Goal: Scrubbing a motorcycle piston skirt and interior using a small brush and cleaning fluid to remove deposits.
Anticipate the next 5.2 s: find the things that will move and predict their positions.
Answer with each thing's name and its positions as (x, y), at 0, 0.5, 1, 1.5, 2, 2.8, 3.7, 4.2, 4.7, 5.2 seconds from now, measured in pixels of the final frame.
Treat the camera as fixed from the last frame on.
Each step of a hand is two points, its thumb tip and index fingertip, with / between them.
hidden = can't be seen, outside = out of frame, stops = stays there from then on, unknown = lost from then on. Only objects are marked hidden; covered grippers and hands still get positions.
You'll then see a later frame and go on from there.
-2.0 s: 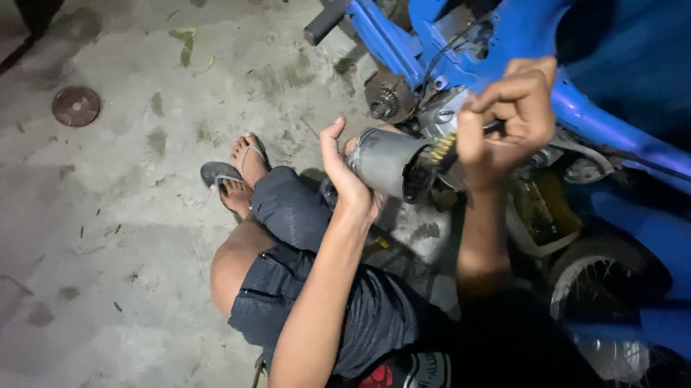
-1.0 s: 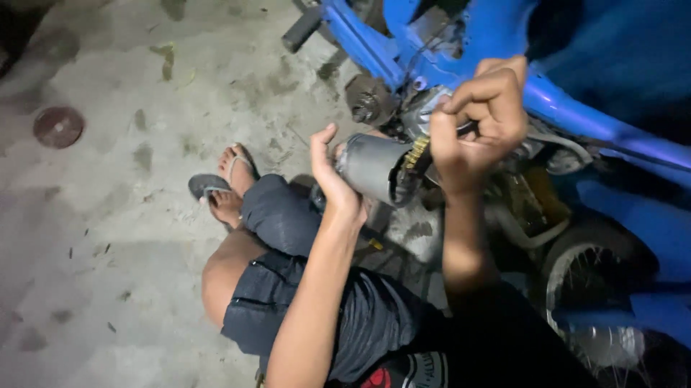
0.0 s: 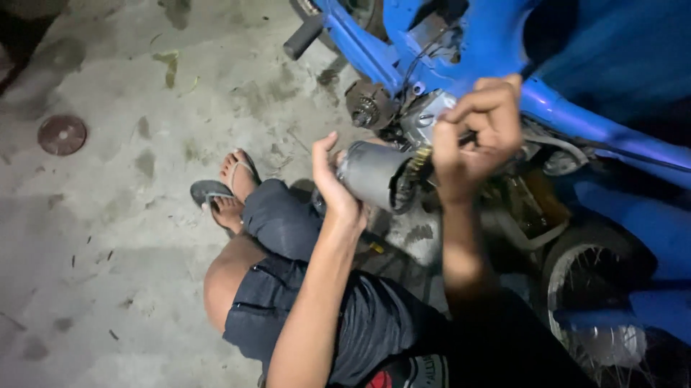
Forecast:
gray metal piston: (379, 176) (363, 236) (372, 220) (391, 220) (419, 210) (398, 200) (360, 168) (367, 157) (362, 157) (357, 155)
small black-handled brass brush: (441, 153) (454, 199) (445, 174) (478, 182) (483, 188) (441, 187) (406, 163) (384, 177) (377, 180) (371, 166)
left hand: (336, 125)/(365, 146) (315, 203)/(342, 204) (336, 181)/(370, 186) (359, 180)/(379, 185) (388, 170)/(406, 178) (378, 182)/(382, 183) (334, 151)/(352, 159) (343, 138)/(351, 144) (333, 138)/(333, 143) (333, 140)/(345, 141)
right hand: (445, 106)/(454, 120) (437, 175)/(443, 191) (414, 160)/(423, 174) (456, 161)/(464, 176) (473, 165)/(478, 176) (440, 168)/(446, 167) (398, 171)/(411, 156) (374, 178)/(378, 182) (361, 184)/(367, 186) (362, 164)/(368, 165)

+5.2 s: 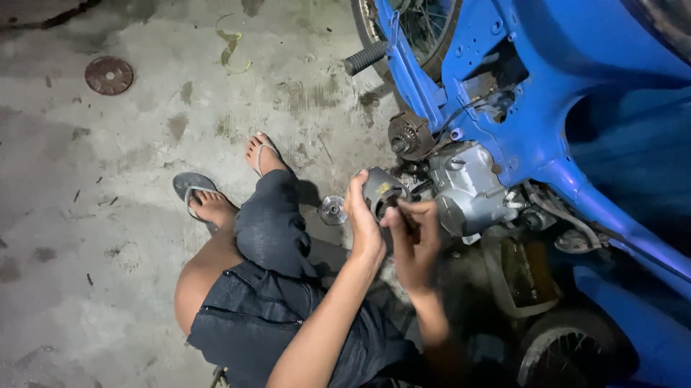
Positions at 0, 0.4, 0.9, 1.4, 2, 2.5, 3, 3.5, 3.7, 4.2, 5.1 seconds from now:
gray metal piston: (384, 193) (384, 191) (384, 192) (386, 191) (388, 190) (388, 190) (385, 188) (388, 186) (386, 185) (370, 192) (391, 202)
small black-handled brass brush: (399, 211) (413, 192) (412, 189) (413, 192) (419, 202) (436, 196) (421, 211) (412, 225) (409, 228) (403, 233) (452, 174)
left hand: (365, 174)/(375, 176) (368, 170)/(374, 173) (364, 170)/(373, 175) (366, 170)/(375, 171) (361, 171)/(383, 171) (362, 168)/(381, 167) (359, 166)/(379, 166) (367, 161)/(376, 158) (365, 170)/(371, 159) (338, 172)/(363, 160) (357, 180)/(405, 172)
right hand: (392, 207)/(396, 208) (411, 197)/(415, 195) (411, 192)/(414, 191) (423, 188)/(425, 188) (427, 197)/(430, 196) (441, 203)/(447, 201) (418, 212)/(421, 216) (403, 223)/(405, 225) (399, 226)/(401, 226) (389, 242)/(395, 228) (418, 159)/(431, 186)

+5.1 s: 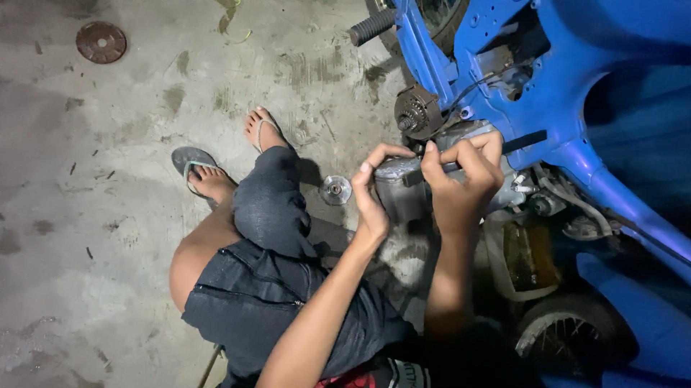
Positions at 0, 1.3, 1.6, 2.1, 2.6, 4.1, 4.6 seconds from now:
gray metal piston: (401, 189) (393, 183) (395, 184) (386, 186) (383, 182) stops
small black-handled brass brush: (466, 160) (452, 183) (455, 192) (447, 177) (444, 171) (435, 168) (436, 168)
left hand: (365, 164)/(416, 156) (361, 169)/(402, 155) (364, 167)/(405, 157) (352, 158)/(392, 153) (355, 156)/(386, 150) stops
right hand: (430, 142)/(444, 171) (432, 163)/(441, 193) (434, 171)/(440, 200) (426, 155)/(434, 187) (421, 154)/(431, 189) (413, 149)/(420, 181) (415, 148)/(423, 181)

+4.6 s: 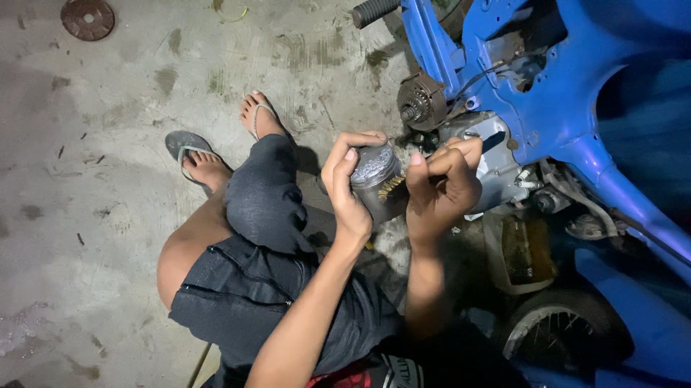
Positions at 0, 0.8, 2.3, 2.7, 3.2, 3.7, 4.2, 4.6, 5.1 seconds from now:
small black-handled brass brush: (438, 167) (437, 168) (451, 154) (457, 144) (454, 149) (457, 144) (452, 143) (457, 147) (459, 149)
left hand: (354, 149)/(384, 144) (353, 151)/(385, 146) (338, 142)/(387, 142) (343, 143)/(390, 141) (334, 144)/(381, 139) (341, 148)/(388, 144) (337, 150)/(386, 148) (341, 151)/(386, 149) (343, 152)/(386, 152)
right hand: (416, 144)/(425, 180) (416, 146)/(425, 183) (397, 141)/(412, 173) (431, 118)/(444, 153) (432, 124)/(445, 158) (429, 121)/(442, 157) (423, 121)/(439, 156) (413, 137)/(424, 169) (412, 139)/(427, 171)

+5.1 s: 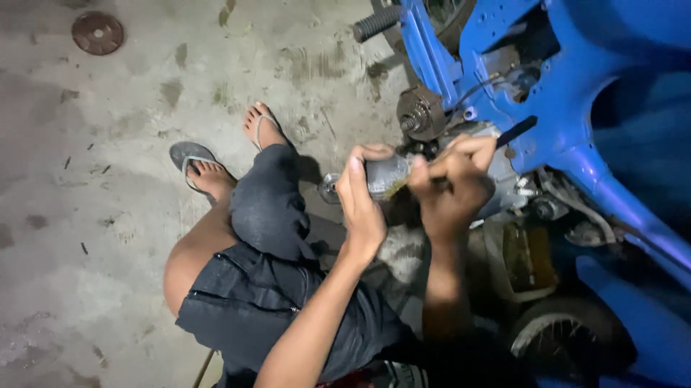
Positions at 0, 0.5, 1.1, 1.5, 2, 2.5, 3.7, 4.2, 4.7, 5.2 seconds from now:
small black-handled brass brush: (460, 160) (458, 178) (453, 168) (449, 174) (455, 172) (445, 159) (439, 147) (430, 148) (430, 141) (435, 147)
left hand: (349, 161)/(390, 162) (352, 156)/(388, 158) (356, 155)/(393, 161) (344, 153)/(385, 151) (347, 153)/(385, 158) (347, 151)/(384, 156) (357, 150)/(379, 159) stops
right hand: (415, 150)/(429, 180) (408, 161)/(418, 189) (431, 145)/(441, 176) (416, 153)/(422, 185) (408, 156)/(420, 188) (414, 144)/(424, 178) (402, 130)/(414, 158) (380, 128)/(402, 159) (408, 119)/(420, 147) (399, 130)/(415, 151)

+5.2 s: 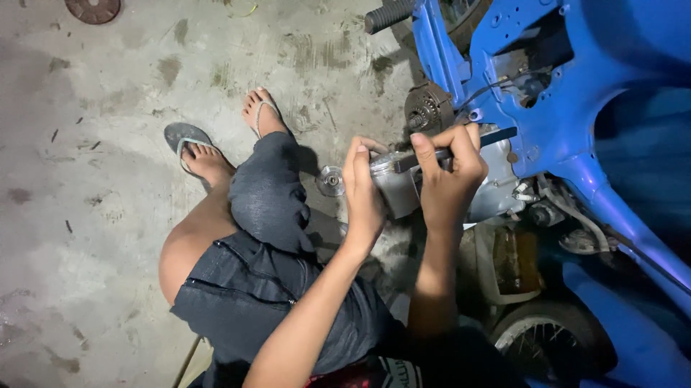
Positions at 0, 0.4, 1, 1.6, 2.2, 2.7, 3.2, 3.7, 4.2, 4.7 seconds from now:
small black-handled brass brush: (451, 150) (445, 155) (446, 158) (441, 172) (455, 165) (473, 157) (481, 155) (478, 158) (471, 161) (471, 159)
left hand: (362, 144)/(389, 155) (361, 147)/(387, 156) (362, 142)/(397, 151) (370, 143)/(397, 151) (372, 154)/(393, 151) (377, 152)/(396, 153) (373, 150)/(394, 154) (379, 151)/(398, 155) (385, 155)/(395, 154) (371, 150)/(393, 152)
right hand: (416, 130)/(429, 153) (416, 139)/(424, 157) (436, 139)/(434, 155) (445, 160)/(423, 164) (401, 177)/(435, 160) (393, 179)/(448, 151) (402, 167)/(451, 146) (399, 176)/(446, 151) (386, 179)/(430, 156) (378, 187)/(425, 165)

